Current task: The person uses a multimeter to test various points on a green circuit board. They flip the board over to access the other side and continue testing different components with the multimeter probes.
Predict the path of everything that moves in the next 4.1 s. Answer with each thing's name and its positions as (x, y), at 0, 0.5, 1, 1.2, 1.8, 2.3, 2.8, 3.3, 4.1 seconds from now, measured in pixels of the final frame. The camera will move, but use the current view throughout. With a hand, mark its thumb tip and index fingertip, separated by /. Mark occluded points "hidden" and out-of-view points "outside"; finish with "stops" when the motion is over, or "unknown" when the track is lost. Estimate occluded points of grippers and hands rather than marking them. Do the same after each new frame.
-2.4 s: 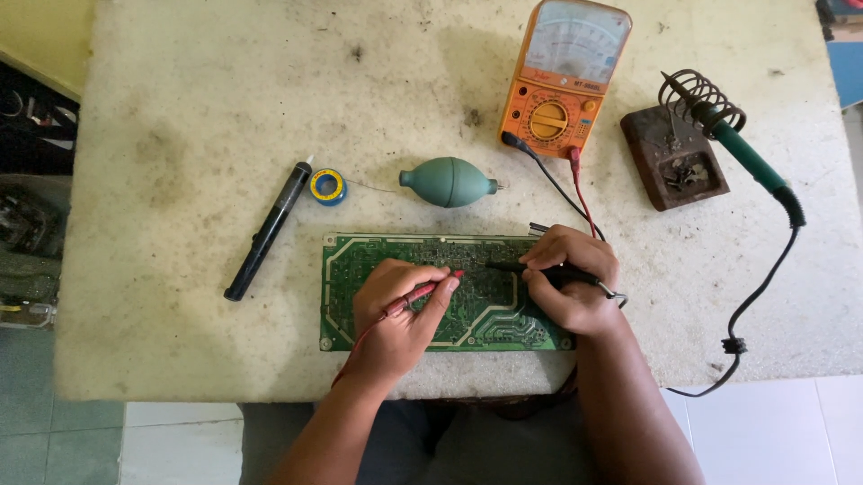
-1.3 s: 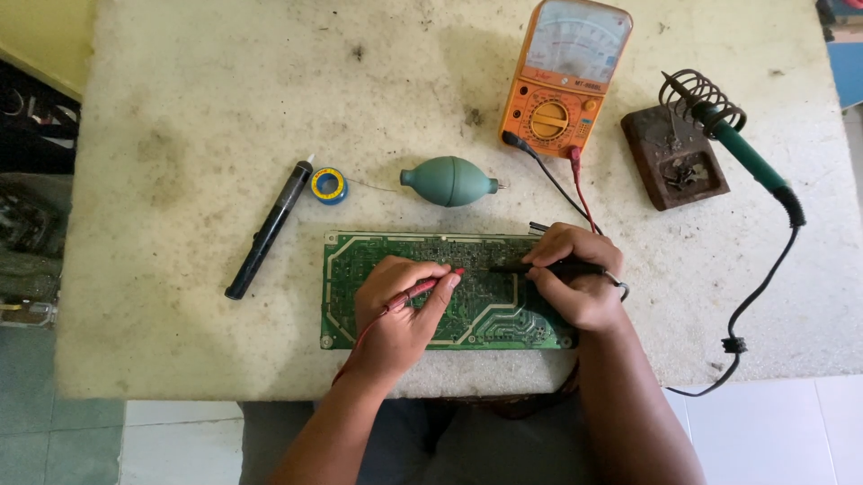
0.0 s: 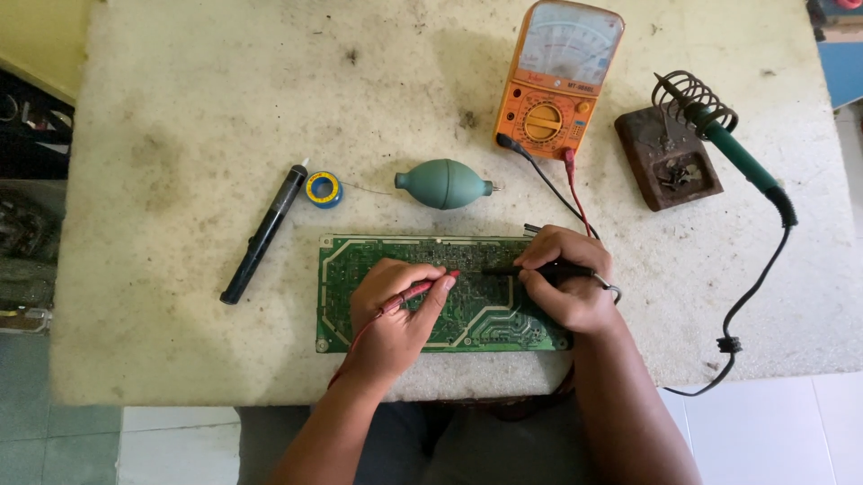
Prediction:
red multimeter probe: (413, 291) (408, 294) (392, 307) (397, 313) (422, 310) (425, 308) (423, 304) (423, 303) (407, 297)
left hand: (449, 279)/(442, 275) (444, 279)/(437, 277) (424, 284)/(418, 285) (434, 286)/(426, 289) (453, 288)/(448, 283) (459, 288)/(453, 280) (455, 287)/(450, 280) (455, 286)/(449, 279) (440, 280)/(433, 275)

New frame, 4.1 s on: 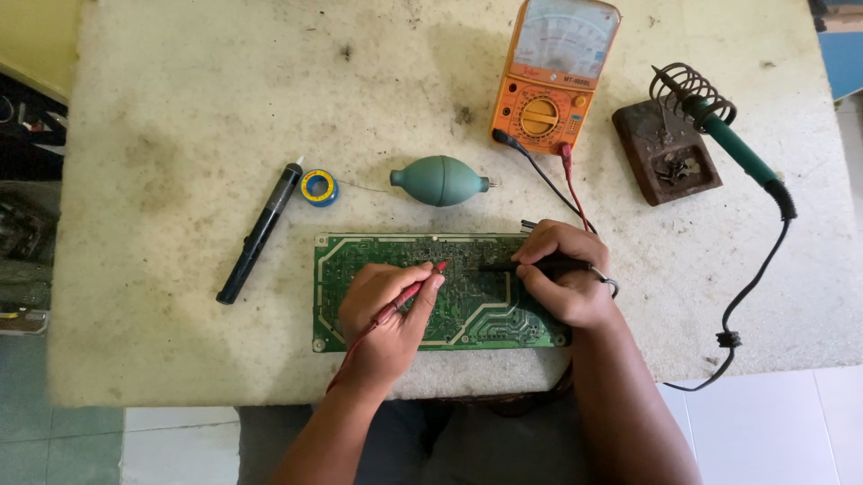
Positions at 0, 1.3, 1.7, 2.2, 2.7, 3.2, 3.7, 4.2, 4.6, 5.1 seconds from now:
black multimeter probe: (534, 265) (548, 258) (517, 294) stops
right hand: (515, 266)/(523, 265) (534, 257)/(540, 255) (501, 291)/(509, 293) stops

